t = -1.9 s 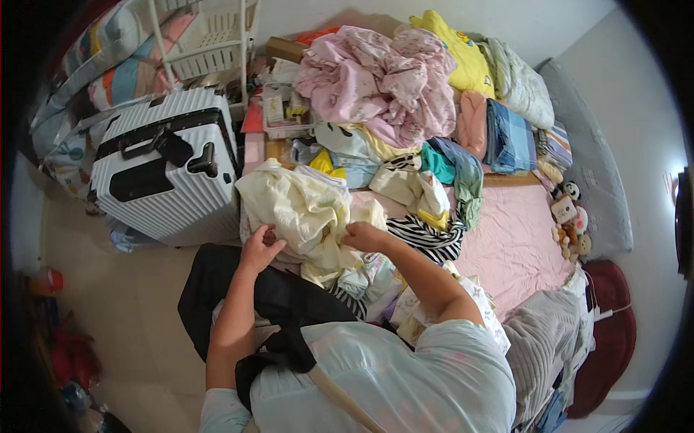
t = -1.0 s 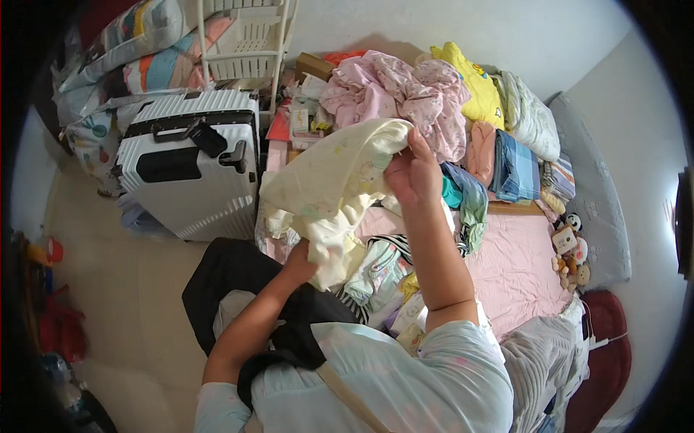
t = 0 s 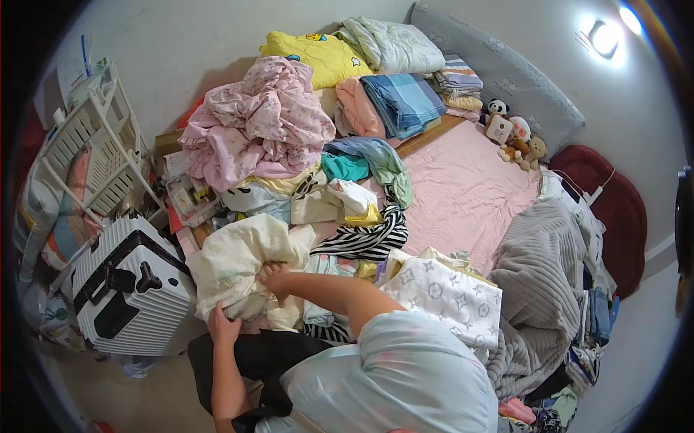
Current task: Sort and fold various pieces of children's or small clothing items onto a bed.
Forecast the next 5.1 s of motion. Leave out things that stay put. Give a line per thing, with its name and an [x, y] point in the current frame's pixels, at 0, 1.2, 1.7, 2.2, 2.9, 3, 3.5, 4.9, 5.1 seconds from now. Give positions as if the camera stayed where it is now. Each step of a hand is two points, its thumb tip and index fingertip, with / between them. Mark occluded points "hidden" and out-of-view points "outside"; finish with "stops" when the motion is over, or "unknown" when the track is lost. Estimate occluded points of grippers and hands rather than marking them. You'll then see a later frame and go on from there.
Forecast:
pale yellow cartoon-print cloth: [241, 260] [242, 259] [239, 262] [232, 268] [223, 277] [226, 276] [222, 281] [214, 295] [223, 279]
left hand: [241, 321]/[219, 300] [229, 311]/[221, 303] [222, 307]/[217, 308] [211, 310]/[206, 312] [176, 302]/[164, 294] [180, 305]/[162, 292] [154, 300]/[152, 293] [180, 302]/[182, 294] [187, 297]/[188, 289]
right hand: [283, 306]/[256, 275] [276, 291]/[267, 279] [269, 293]/[261, 277] [275, 231]/[273, 225] [251, 196]/[256, 200] [252, 198]/[254, 203] [252, 214]/[258, 208] [240, 263]/[231, 246] [218, 318]/[210, 304]

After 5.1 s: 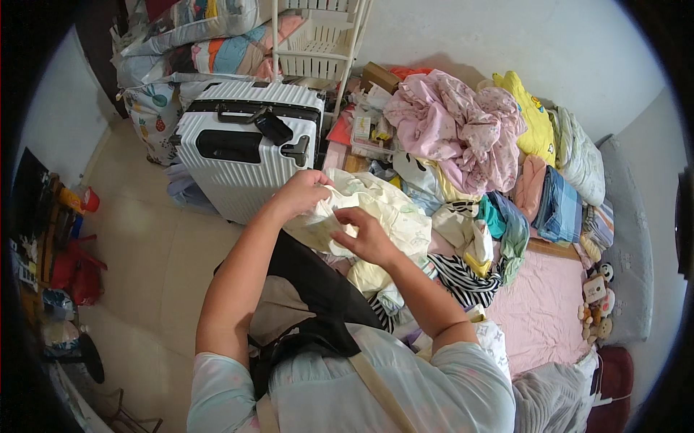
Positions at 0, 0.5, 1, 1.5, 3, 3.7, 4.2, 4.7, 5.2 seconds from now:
pale yellow cartoon-print cloth: [369, 211] [379, 222] [367, 223] [370, 197] [429, 36] [392, 151] [402, 137] [466, 147] [470, 159]
left hand: [327, 195]/[330, 191] [332, 224]/[341, 204] [369, 250]/[375, 248] [314, 42]/[323, 51] unknown
right hand: [337, 234]/[340, 218] [318, 266]/[313, 257] [314, 315]/[306, 309] [439, 186]/[458, 187] unknown

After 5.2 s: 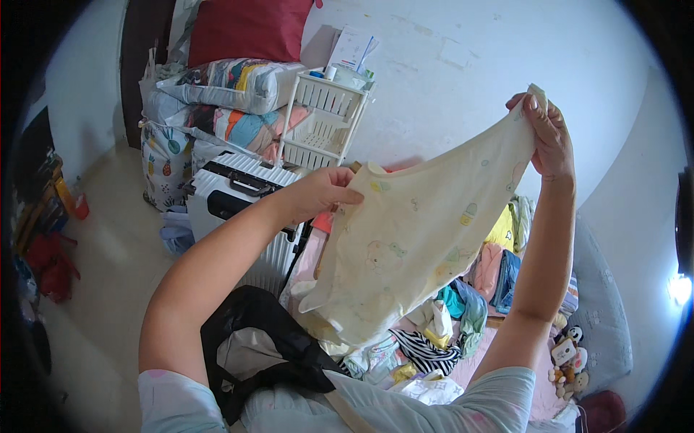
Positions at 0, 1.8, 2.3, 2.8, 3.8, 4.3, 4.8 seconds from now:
pale yellow cartoon-print cloth: [412, 233] hidden hidden [422, 213] [406, 245] [386, 265] [382, 269]

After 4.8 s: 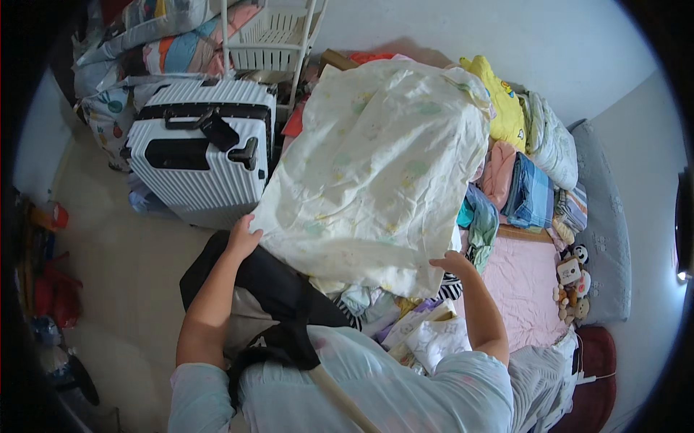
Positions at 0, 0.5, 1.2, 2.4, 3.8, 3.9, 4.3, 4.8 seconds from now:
pale yellow cartoon-print cloth: [374, 179] [375, 182] [370, 180] [368, 198] [358, 177] [355, 173] [364, 162] [366, 163]
left hand: [261, 231]/[251, 215] [263, 236]/[245, 223] [237, 195]/[253, 196] [238, 297]/[243, 287] [268, 308]/[275, 298] stops
right hand: [431, 264]/[444, 257] [431, 275]/[435, 270] [496, 236]/[483, 232] [455, 305]/[459, 301] [321, 97]/[323, 97] [320, 95]/[321, 95] [322, 105]/[322, 101] [323, 109]/[324, 104]

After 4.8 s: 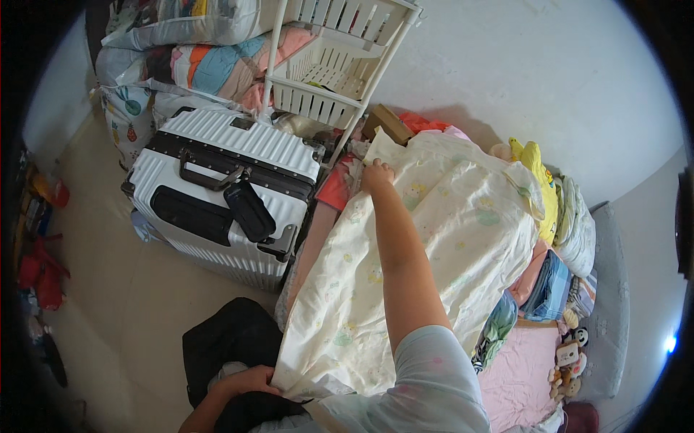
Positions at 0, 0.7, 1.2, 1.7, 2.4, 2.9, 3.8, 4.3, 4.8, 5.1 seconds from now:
pale yellow cartoon-print cloth: [410, 260] [401, 261] [433, 267] [442, 276] [437, 276] [439, 283] [439, 293] [440, 288] stops
left hand: [280, 395]/[287, 385] [281, 394]/[286, 372] [335, 404]/[349, 366] [357, 412]/[374, 385] [373, 402]/[380, 375] [333, 368]/[336, 339] [340, 368]/[336, 359] [344, 356]/[335, 350] [341, 352]/[337, 340] [341, 353]/[337, 338]
right hand: [367, 178]/[369, 171] [374, 137]/[373, 136] [491, 170]/[490, 166] [488, 180]/[489, 175] [396, 363]/[393, 361] [405, 362]/[414, 353] [385, 366]/[392, 363] [351, 385]/[355, 380] [347, 377]/[351, 376] [349, 375]/[350, 376]

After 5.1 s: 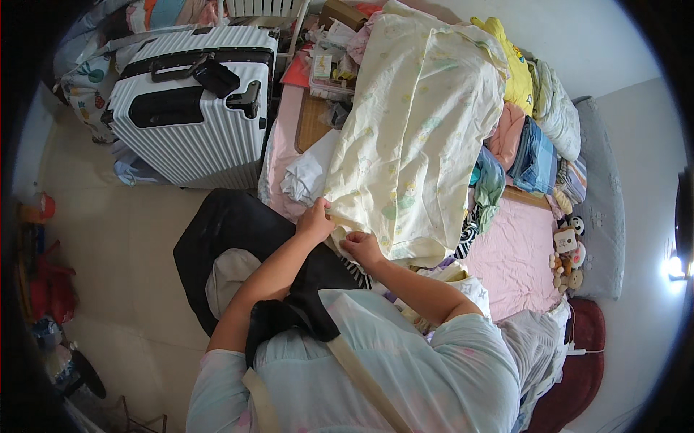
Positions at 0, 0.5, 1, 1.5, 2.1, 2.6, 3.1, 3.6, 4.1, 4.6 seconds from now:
pale yellow cartoon-print cloth: [414, 135] [412, 137] [404, 145] [405, 145] [403, 146] [401, 147] [400, 148] [402, 151] [400, 154] [404, 149]
left hand: [330, 220]/[323, 206] [316, 252]/[314, 229] [295, 264]/[295, 246] [301, 225]/[288, 210] [280, 222]/[277, 218] [274, 217]/[273, 211] [269, 213]/[268, 204] [268, 212]/[267, 204] [273, 210]/[265, 210] [277, 224]/[270, 221]
right hand: [342, 243]/[344, 246] [334, 266]/[333, 259] [317, 277]/[306, 264] [358, 247]/[364, 239] [361, 246]/[364, 241] [360, 254]/[362, 244] [366, 264]/[348, 251] [402, 254]/[407, 246] [418, 265]/[425, 259] [453, 264]/[451, 261]

